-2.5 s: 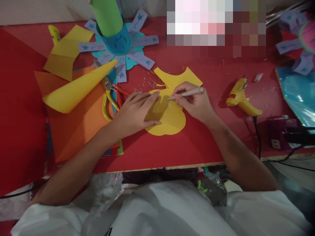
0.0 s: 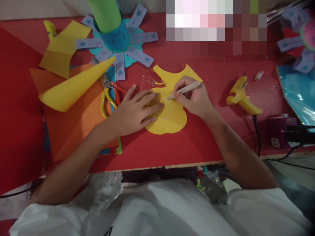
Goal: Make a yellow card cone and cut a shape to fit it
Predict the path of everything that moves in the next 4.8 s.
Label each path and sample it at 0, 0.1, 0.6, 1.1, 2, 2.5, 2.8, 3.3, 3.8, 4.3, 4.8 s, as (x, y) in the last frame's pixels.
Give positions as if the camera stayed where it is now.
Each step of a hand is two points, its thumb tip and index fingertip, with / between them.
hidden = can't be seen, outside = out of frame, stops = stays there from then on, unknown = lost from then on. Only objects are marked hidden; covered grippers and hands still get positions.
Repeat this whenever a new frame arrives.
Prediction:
yellow flower-shaped card cutout: (166, 111) (166, 111) (166, 111) (166, 112) (166, 111) (165, 111) (165, 111) (163, 109) (164, 83) (159, 85) (161, 85)
white marker pen: (185, 90) (184, 90) (187, 90) (188, 91) (186, 88) (187, 90) (201, 83) (192, 83) (205, 84) (197, 87) (197, 83)
left hand: (151, 117)/(164, 107) (150, 117)/(164, 107) (150, 117)/(165, 107) (151, 116)/(164, 107) (151, 116)/(163, 108) (152, 117)/(163, 110) (150, 104)/(156, 87) (152, 105)/(154, 83) unknown
right hand: (169, 95)/(176, 95) (168, 95)/(176, 96) (170, 94)/(179, 97) (174, 97)/(181, 99) (172, 89)/(174, 92) (170, 94)/(172, 96) (186, 79)/(181, 82) (171, 93)/(180, 87) (182, 86)/(187, 81) (175, 92)/(183, 88) (172, 98)/(180, 84)

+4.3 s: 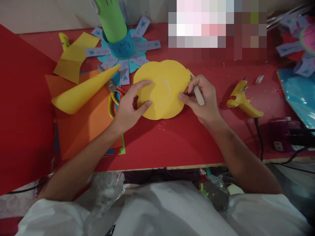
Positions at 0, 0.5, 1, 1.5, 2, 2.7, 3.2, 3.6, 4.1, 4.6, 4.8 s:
yellow flower-shaped card cutout: (161, 90) (163, 90) (164, 92) (163, 92) (161, 98) (156, 86) (155, 87) (155, 87) (157, 87) (162, 90) (160, 91)
white marker pen: (197, 91) (197, 88) (198, 92) (199, 93) (206, 84) (186, 88) hidden hidden hidden hidden hidden
left hand: (149, 102)/(150, 81) (149, 101)/(149, 81) (149, 99)/(148, 90) (149, 98)/(146, 88) (147, 95)/(144, 92) (137, 90)/(138, 85) (136, 90)/(138, 85) (138, 89)/(138, 85) (139, 91)/(139, 85) (153, 102)/(147, 85) (155, 104)/(149, 89)
right hand: (177, 96)/(184, 92) (173, 101)/(180, 88) (174, 99)/(181, 91) (175, 98)/(182, 91) (179, 95)/(188, 82) (188, 88)/(181, 84) (199, 87)/(196, 101) (198, 94)/(194, 106) (190, 88)/(189, 80) (175, 99)/(178, 86) (173, 103)/(174, 89)

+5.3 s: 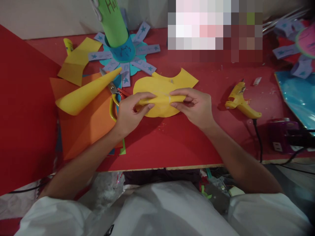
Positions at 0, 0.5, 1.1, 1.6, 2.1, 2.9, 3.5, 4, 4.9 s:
yellow flower-shaped card cutout: (160, 98) (158, 99) (162, 109) (166, 116) (160, 123) (166, 118) (170, 107) (164, 80) (166, 84)
left hand: (155, 103)/(153, 97) (153, 102)/(152, 100) (154, 104)/(154, 104) (157, 109)/(154, 111) (160, 115)/(157, 118) (157, 110)/(156, 114) (153, 104)/(150, 107) (146, 101)/(149, 100) (150, 99)/(142, 101)
right hand: (169, 103)/(168, 96) (170, 102)/(170, 101) (175, 99)/(174, 100) (175, 98)/(175, 101) (165, 108)/(166, 109) (172, 100)/(175, 103) (181, 91)/(182, 95) (184, 92)/(185, 90) (178, 92)/(179, 97)

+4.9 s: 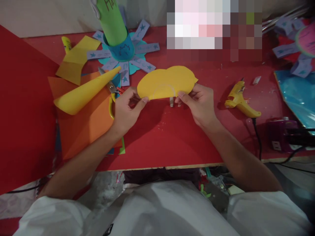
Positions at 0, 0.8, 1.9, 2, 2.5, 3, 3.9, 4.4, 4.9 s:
yellow flower-shaped card cutout: (165, 83) (162, 85) (156, 103) (145, 101) (64, 110) (29, 100) hidden hidden hidden
scissors with yellow and red handles: (114, 92) (114, 92) (114, 92) (114, 92) (116, 97) (135, 105) (178, 90) (182, 88) (174, 95)
left hand: (149, 98)/(141, 101) (152, 100)/(143, 86) (163, 121)/(157, 109) (151, 117)/(150, 104) (87, 122)/(88, 120) (39, 116)/(66, 124) unknown
right hand: (177, 91)/(178, 96) (177, 92)/(176, 97) (163, 111)/(166, 117) (159, 118)/(162, 117) (115, 113)/(115, 98) (136, 116)/(138, 106) (180, 122)/(168, 114) (177, 107)/(171, 113) (172, 112)/(164, 109)

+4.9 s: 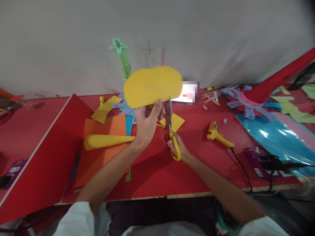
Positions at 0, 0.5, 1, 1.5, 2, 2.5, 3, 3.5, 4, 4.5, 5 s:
yellow flower-shaped card cutout: (153, 86) (163, 94) (163, 95) (161, 94) (160, 94) (161, 96) (162, 94) (161, 94) (162, 93) (164, 93) (165, 93)
left hand: (165, 98)/(161, 113) (174, 104)/(167, 119) (174, 104)/(166, 119) (171, 105)/(164, 118) (172, 105)/(165, 118) (173, 104)/(162, 118) (171, 104)/(162, 118) (172, 103)/(161, 116) (171, 102)/(161, 117) (170, 102)/(159, 118) (169, 100)/(160, 113)

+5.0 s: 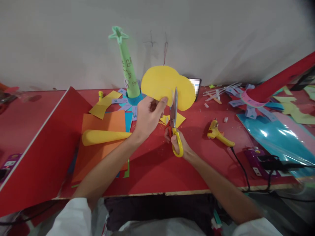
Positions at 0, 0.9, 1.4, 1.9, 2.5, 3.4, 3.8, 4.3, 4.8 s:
yellow flower-shaped card cutout: (168, 87) (170, 88) (169, 88) (171, 90) (171, 90) (174, 91) (174, 92) (176, 93) (178, 93)

